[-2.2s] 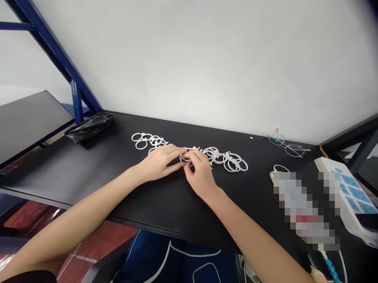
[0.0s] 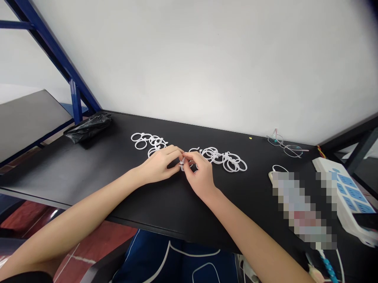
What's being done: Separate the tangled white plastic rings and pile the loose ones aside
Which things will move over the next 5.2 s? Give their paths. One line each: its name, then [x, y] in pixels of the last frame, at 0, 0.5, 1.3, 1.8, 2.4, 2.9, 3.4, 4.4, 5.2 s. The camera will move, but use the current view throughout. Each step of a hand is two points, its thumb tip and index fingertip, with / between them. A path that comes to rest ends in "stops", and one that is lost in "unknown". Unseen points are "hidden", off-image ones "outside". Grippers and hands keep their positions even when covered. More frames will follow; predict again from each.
white plastic ring: [181, 164] [181, 159] [179, 159] [174, 152] [171, 156] [170, 157] [170, 158] [171, 159] [159, 139]
left hand: [178, 163]/[182, 163] [179, 160]/[182, 159] [185, 168]/[181, 158] [180, 154]/[182, 152] [182, 156]/[180, 162] [179, 152]/[174, 163] [178, 152]/[172, 165] [179, 153]/[174, 166] [163, 132]/[161, 140]
right hand: [187, 160]/[181, 158] [184, 160]/[177, 155] [186, 160]/[184, 158] [184, 161]/[182, 165] [182, 162]/[178, 167] [182, 163]/[181, 173] [180, 165]/[183, 176] [181, 165]/[183, 176] [181, 162]/[181, 170]

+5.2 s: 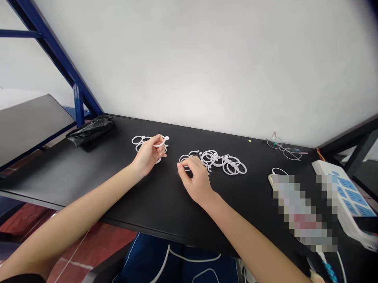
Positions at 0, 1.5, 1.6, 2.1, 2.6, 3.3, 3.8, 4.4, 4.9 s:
white plastic ring: [159, 141] [148, 138] [149, 138] [156, 141] hidden hidden hidden hidden hidden
left hand: [163, 135]/[162, 143] [148, 131]/[154, 137] [147, 132]/[154, 137] [157, 135]/[161, 140] [171, 145]/[171, 140] [181, 155]/[185, 154] [183, 155]/[186, 157] [184, 157]/[185, 160] [185, 158]/[187, 157]
right hand: [181, 164]/[181, 173] [187, 169]/[179, 171] [186, 169]/[179, 171] [185, 168]/[180, 170] [187, 168]/[179, 170] [183, 167]/[177, 173] [179, 171]/[173, 177] [187, 164]/[181, 166] [186, 161]/[182, 157]

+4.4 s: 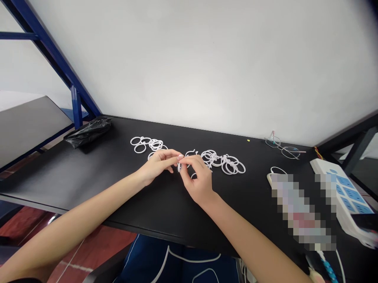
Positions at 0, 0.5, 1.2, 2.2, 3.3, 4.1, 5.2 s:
white plastic ring: [180, 164] [182, 161] [180, 162] [174, 163] stops
left hand: [183, 157]/[184, 160] [183, 159]/[186, 158] [183, 158]/[182, 162] [181, 162]/[179, 165] [176, 157]/[176, 166] [178, 158]/[176, 165] [186, 165]/[179, 170]
right hand: [186, 165]/[179, 166] [184, 162]/[181, 157] [183, 163]/[182, 165] [184, 167]/[182, 172] [182, 164]/[186, 176] [182, 164]/[186, 175] [186, 162]/[189, 174]

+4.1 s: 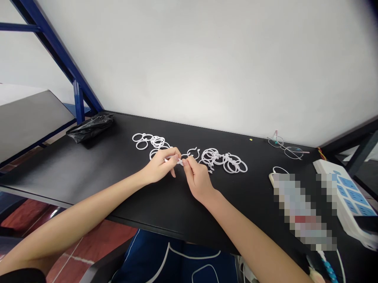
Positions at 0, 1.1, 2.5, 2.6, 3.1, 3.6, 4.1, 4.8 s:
white plastic ring: [174, 160] [176, 160] [176, 160] [178, 161] [173, 157] [165, 157] hidden hidden
left hand: [180, 155]/[178, 163] [188, 162]/[181, 167] [174, 144]/[173, 141] [173, 143]/[172, 141] [175, 152]/[177, 149] [168, 155]/[165, 159] [170, 152]/[168, 155] [181, 167]/[189, 158]
right hand: [184, 162]/[188, 173] [188, 160]/[191, 171] [181, 168]/[177, 166] [177, 171]/[174, 167] [174, 173]/[168, 165] [183, 166]/[177, 165] [184, 166]/[180, 167] [188, 160]/[185, 163]

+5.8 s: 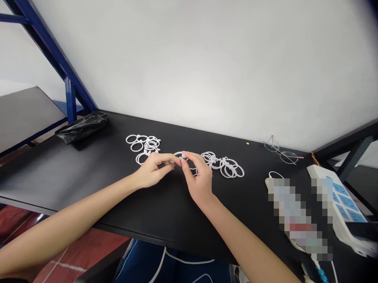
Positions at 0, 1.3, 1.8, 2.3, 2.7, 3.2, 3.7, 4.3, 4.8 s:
white plastic ring: [178, 157] [165, 165] [168, 169] [168, 169] [169, 170] [170, 167] [172, 165] [167, 156] [169, 153]
left hand: [174, 163]/[181, 166] [170, 164]/[172, 167] [170, 157]/[168, 173] [172, 157]/[169, 174] [173, 159]/[169, 176] [172, 156]/[170, 173] [175, 153]/[176, 173] [168, 140]/[172, 164] [175, 146]/[176, 151]
right hand: [185, 161]/[181, 155] [179, 166]/[174, 165] [176, 172]/[179, 185] [177, 172]/[179, 187] [177, 172]/[179, 188] [178, 171]/[180, 184] [179, 169]/[180, 180] [178, 169]/[179, 170] [189, 172]/[178, 169]

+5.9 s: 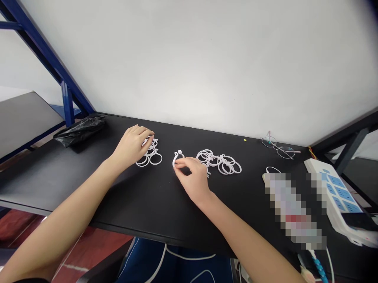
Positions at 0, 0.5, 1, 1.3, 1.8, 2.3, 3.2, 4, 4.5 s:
white plastic ring: [178, 159] [174, 159] [172, 159] [171, 160] [169, 166] [167, 172] [170, 168] [170, 169] [168, 172]
left hand: [153, 137]/[156, 137] [170, 162]/[179, 150] [173, 166]/[179, 157] [171, 167]/[177, 160] [175, 177]/[180, 171] [171, 178]/[181, 166] [175, 174]/[178, 170] [172, 167]/[172, 177] [177, 172]/[166, 180]
right hand: [178, 165]/[173, 165] [172, 167]/[168, 170] [171, 169]/[167, 171] [174, 172]/[168, 172] [177, 165]/[186, 178] [175, 166]/[182, 181] [183, 165]/[180, 178] [184, 166]/[183, 180] [183, 167]/[183, 181]

